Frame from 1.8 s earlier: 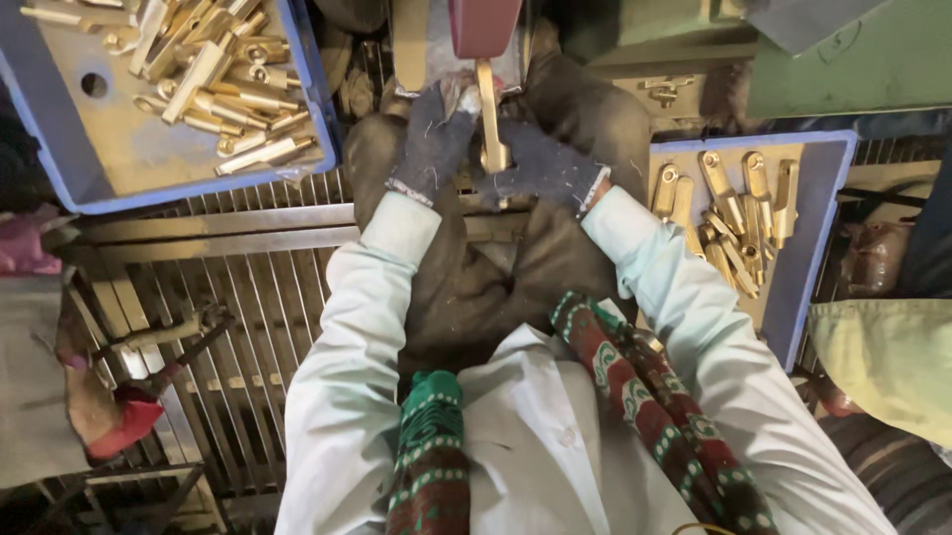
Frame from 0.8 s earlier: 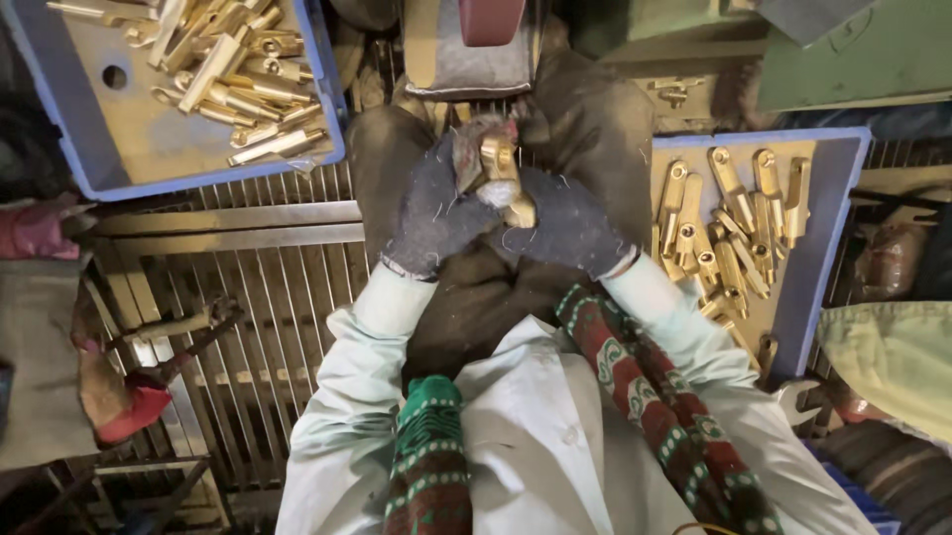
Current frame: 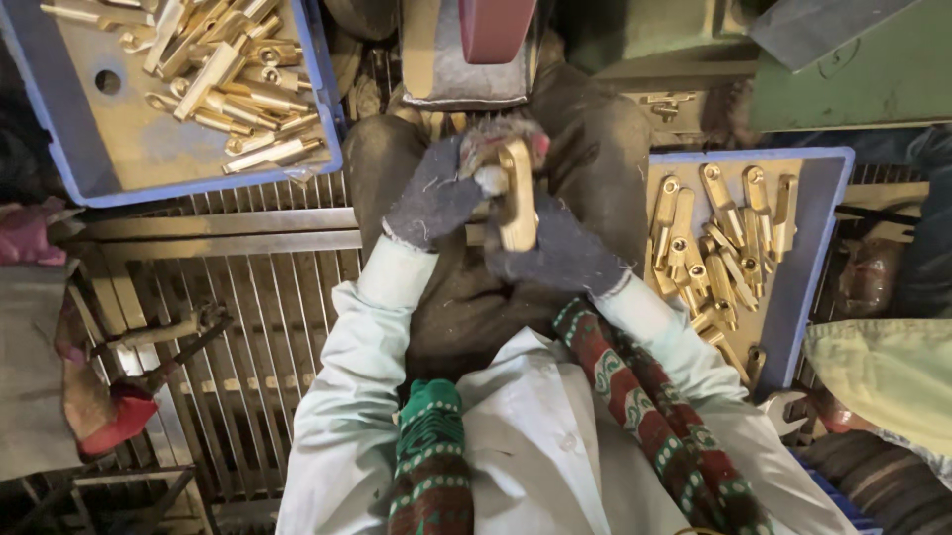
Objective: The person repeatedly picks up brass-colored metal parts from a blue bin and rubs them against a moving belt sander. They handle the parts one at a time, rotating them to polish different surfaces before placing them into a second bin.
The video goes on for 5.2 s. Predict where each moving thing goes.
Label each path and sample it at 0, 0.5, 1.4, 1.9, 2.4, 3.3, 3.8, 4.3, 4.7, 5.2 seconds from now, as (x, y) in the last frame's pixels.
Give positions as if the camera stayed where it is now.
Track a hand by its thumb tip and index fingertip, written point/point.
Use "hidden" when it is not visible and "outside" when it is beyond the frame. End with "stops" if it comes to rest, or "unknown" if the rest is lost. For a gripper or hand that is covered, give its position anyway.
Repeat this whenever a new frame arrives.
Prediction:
brass hexagonal eye-end part: (518, 196) (499, 129) (286, 126) hidden hidden hidden hidden hidden hidden hidden
brass hexagonal eye-end part: hidden hidden hidden hidden hidden (594, 191) (514, 159) (494, 60) (520, 78) (465, 102)
dirty gray and pink rag: (495, 143) (484, 93) (281, 161) (497, 153) (485, 142) (470, 152) (443, 146) (430, 82) (453, 91) (389, 79)
left hand: (499, 174)/(524, 134) (485, 93)/(499, 88) (259, 131)/(266, 130) (478, 139)/(496, 128) (468, 123)/(492, 114) (481, 179)/(477, 128) (472, 172)/(459, 130) (445, 73)/(443, 75) (468, 89)/(459, 74) (426, 118)/(410, 56)
right hand: (496, 252)/(496, 202) (484, 177)/(482, 152) (611, 194)/(630, 152) (624, 233)/(647, 236) (665, 210)/(677, 218) (608, 235)/(616, 183) (565, 173)/(566, 134) (538, 27)/(534, 27) (561, 53)/(558, 49) (491, 150)/(504, 95)

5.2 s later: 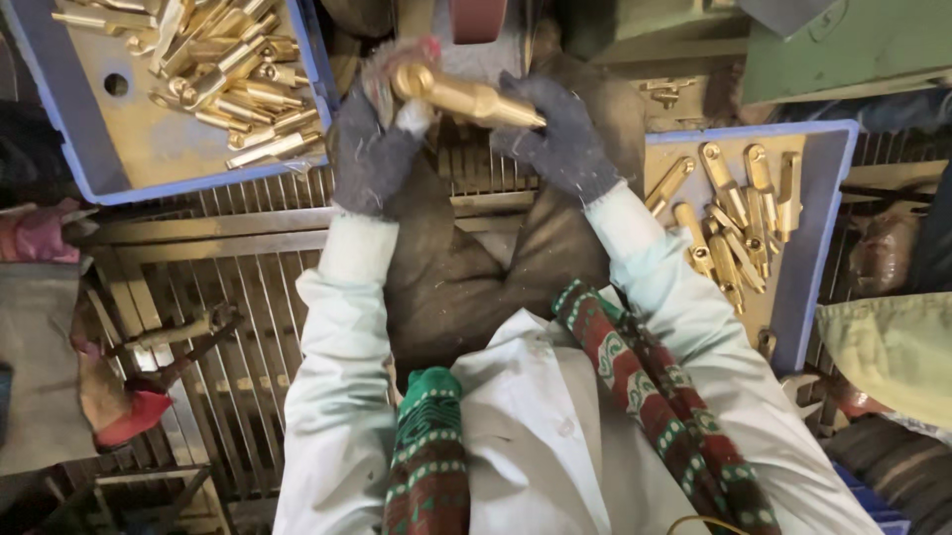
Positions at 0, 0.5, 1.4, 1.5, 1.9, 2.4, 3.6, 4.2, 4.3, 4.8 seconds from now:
brass hexagonal eye-end part: (469, 98) (472, 67) (504, 110) (505, 129) (500, 72) (501, 75) (543, 79) (533, 69) (529, 75) (522, 79)
dirty gray and pink rag: (396, 74) (418, 31) (414, 94) (422, 113) (425, 94) (438, 85) (472, 90) (464, 85) (463, 88) (456, 93)
left hand: (430, 109)/(416, 54) (441, 28)/(430, 21) (448, 118)/(427, 79) (455, 139)/(439, 94) (446, 88)/(446, 76) (454, 74)/(451, 84) (483, 89)/(484, 81) (475, 85)/(475, 87) (473, 86)/(469, 89) (467, 80)/(469, 82)
right hand: (496, 146)/(507, 93) (482, 96)/(483, 107) (533, 136)/(545, 91) (534, 146)/(554, 99) (530, 80)/(546, 53) (526, 57)/(538, 56) (571, 74)/(585, 56) (566, 63)/(597, 36) (561, 62)/(583, 44) (558, 67)/(580, 43)

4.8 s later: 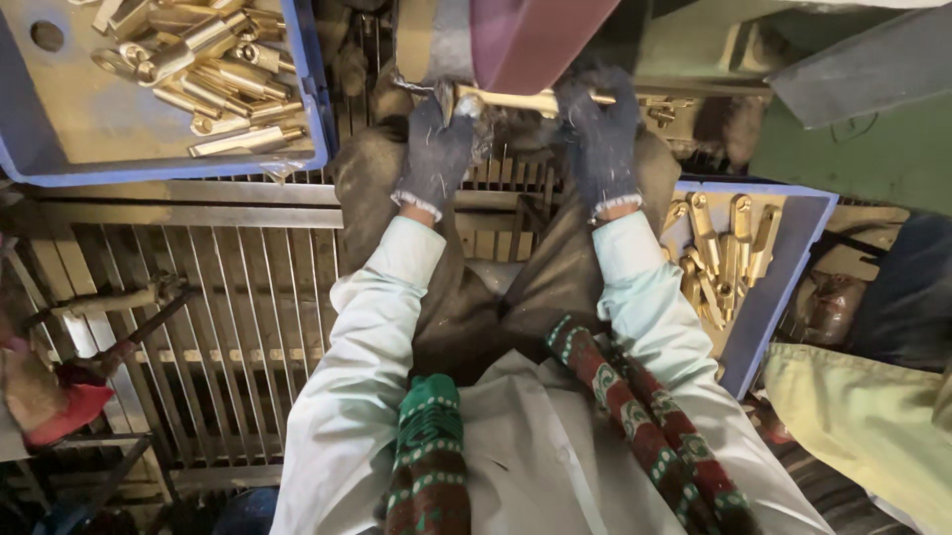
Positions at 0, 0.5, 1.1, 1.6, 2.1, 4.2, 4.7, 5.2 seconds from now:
brass hexagonal eye-end part: (533, 101) (521, 99) (525, 197) (499, 120) (498, 165) (485, 201) (118, 57) (97, 107)
brass hexagonal eye-end part: (674, 215) (674, 215) (674, 215) (674, 215) (674, 215) (674, 215) (674, 215) (677, 255)
dirty gray and pink rag: (460, 107) (449, 101) (471, 191) (487, 116) (476, 117) (485, 189) (165, 142) (472, 178)
left hand: (474, 96)/(475, 95) (462, 98)/(463, 100) (486, 229)/(471, 170) (501, 121)/(514, 108) (480, 128)/(484, 108) (485, 193)/(480, 155) (110, 155)/(128, 109) (456, 150)/(476, 126)
right hand: (573, 95)/(598, 69) (553, 84)/(582, 67) (533, 279)/(554, 237) (494, 212)/(502, 159) (504, 175)/(494, 169) (498, 292)/(492, 242) (660, 243)/(671, 242) (666, 254)/(663, 251)

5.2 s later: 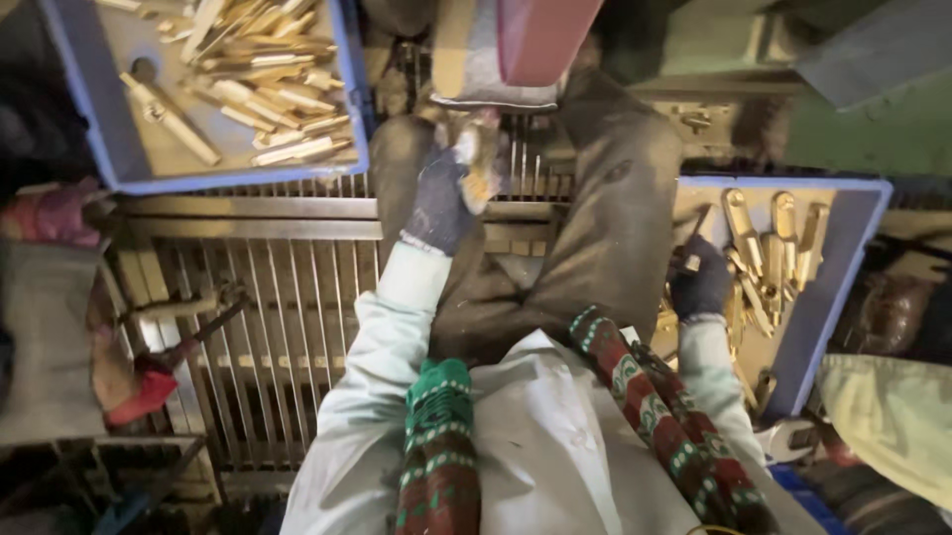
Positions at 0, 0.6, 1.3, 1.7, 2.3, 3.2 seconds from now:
brass hexagonal eye-end part: (696, 245) (544, 223) (527, 75) (545, 81) (499, 123) (497, 66)
dirty gray and pink rag: (476, 160) (466, 191) (462, 102) (484, 106) (422, 82) (438, 38)
left hand: (459, 132)/(479, 112) (491, 218)/(492, 165) (476, 98)/(470, 98) (503, 94)/(495, 95) (455, 123)/(441, 68) (462, 37)/(439, 39)
right hand: (685, 246)/(682, 243) (571, 240)/(590, 188) (561, 66)/(576, 50) (579, 75)/(595, 55) (523, 156)/(536, 109) (505, 101)/(507, 108)

